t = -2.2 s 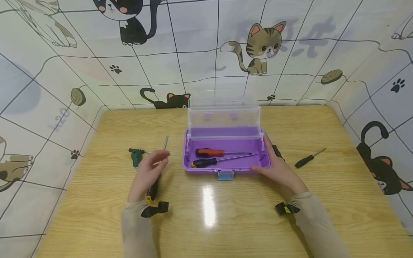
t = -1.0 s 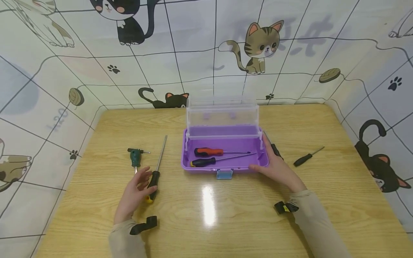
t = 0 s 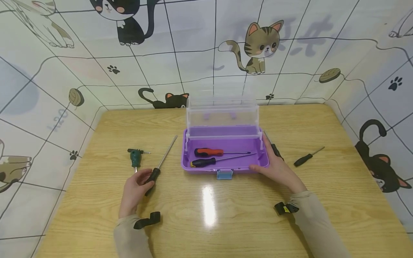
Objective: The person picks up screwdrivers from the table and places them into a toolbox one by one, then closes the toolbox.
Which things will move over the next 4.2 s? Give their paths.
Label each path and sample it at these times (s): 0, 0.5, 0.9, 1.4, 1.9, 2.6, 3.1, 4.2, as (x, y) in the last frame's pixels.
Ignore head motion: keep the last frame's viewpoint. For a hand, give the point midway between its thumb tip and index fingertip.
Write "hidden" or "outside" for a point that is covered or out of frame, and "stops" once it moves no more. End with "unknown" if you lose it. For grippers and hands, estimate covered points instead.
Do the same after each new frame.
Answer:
long flathead screwdriver with black and yellow handle: (157, 170) (158, 169) (159, 167) (157, 163) (150, 155) (152, 147) (170, 147) (191, 149)
left hand: (154, 176) (157, 176) (156, 174) (152, 170) (145, 163) (147, 155) (163, 155) (182, 156)

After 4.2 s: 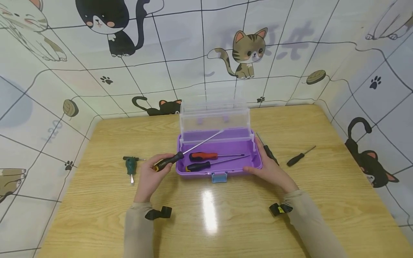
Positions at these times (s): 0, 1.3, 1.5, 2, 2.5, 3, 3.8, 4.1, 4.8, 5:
long flathead screwdriver with black and yellow handle: (183, 153) (194, 155) (200, 157) (211, 163) (213, 165) (214, 166) stops
left hand: (175, 160) (185, 159) (190, 160) (202, 165) (204, 167) (204, 166) (196, 159) (191, 157) (182, 154) (182, 154)

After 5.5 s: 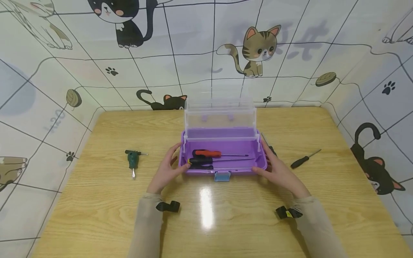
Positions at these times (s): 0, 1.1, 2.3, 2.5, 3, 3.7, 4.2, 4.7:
medium black-handled screwdriver: (271, 148) (271, 148) (270, 148) (269, 147) (271, 147) (273, 144) (274, 139) (276, 137)
right hand: (260, 153) (277, 152) (276, 154) (276, 153) (278, 152) (281, 148) (282, 144) (284, 142)

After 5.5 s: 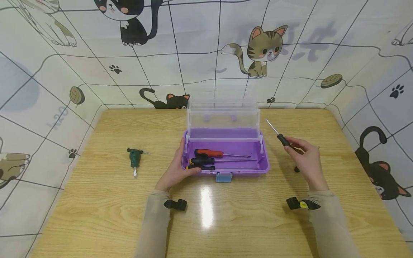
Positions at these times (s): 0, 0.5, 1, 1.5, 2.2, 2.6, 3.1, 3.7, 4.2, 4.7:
medium black-handled screwdriver: (280, 136) (279, 136) (275, 134) (269, 131) (257, 129) (247, 127) (240, 126) (230, 128) (227, 128) (224, 133)
right hand: (288, 142) (287, 141) (284, 139) (277, 136) (267, 132) (257, 130) (250, 128) (240, 128) (237, 128) (234, 133)

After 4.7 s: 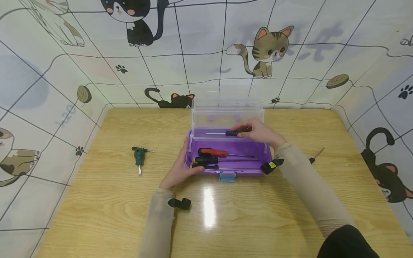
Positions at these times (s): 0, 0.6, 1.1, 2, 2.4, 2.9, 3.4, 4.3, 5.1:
right hand: (238, 133) (238, 131) (246, 127) (257, 128) (262, 128) (270, 130) (273, 135) (277, 140) (285, 146)

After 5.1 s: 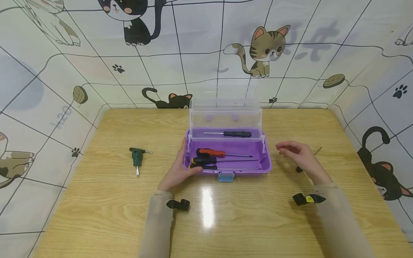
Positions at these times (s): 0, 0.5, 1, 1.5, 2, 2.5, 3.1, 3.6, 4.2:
small black-handled screwdriver: (299, 169) (299, 169) (299, 169) (299, 169) (307, 160) (305, 158) (304, 156) (302, 155) (299, 154)
right hand: (282, 147) (291, 150) (304, 153) (312, 155) (314, 158) (307, 157) stops

